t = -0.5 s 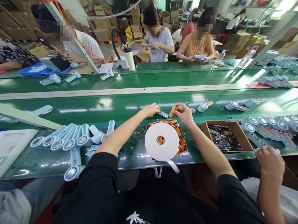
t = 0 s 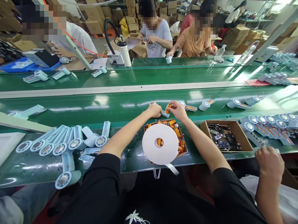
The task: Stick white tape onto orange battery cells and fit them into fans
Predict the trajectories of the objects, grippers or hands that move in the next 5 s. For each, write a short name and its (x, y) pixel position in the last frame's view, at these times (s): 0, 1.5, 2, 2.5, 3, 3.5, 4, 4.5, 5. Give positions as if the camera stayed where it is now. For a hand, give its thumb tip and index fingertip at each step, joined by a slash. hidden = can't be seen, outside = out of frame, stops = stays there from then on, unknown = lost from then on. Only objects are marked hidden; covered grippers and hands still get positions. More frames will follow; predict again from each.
white tape roll: (160, 144) (158, 142) (148, 139) (138, 136) (145, 138) (142, 136) (143, 131) (165, 144) (163, 140)
light blue handheld fan body: (163, 113) (165, 106) (173, 107) stops
orange battery cell: (168, 110) hidden (186, 111) stops
orange battery cell: hidden hidden hidden hidden (180, 120) (169, 136) (182, 132) (213, 131) (198, 147)
left hand: (158, 115)/(163, 114) (155, 164)/(160, 146) unknown
right hand: (166, 108)/(168, 104) (169, 112)/(168, 109) (160, 177)/(156, 167) (174, 127)/(169, 121) (178, 116)/(176, 113) (166, 145)/(166, 130) (182, 141)/(179, 126) (215, 134)/(210, 127) (194, 149)/(201, 141)

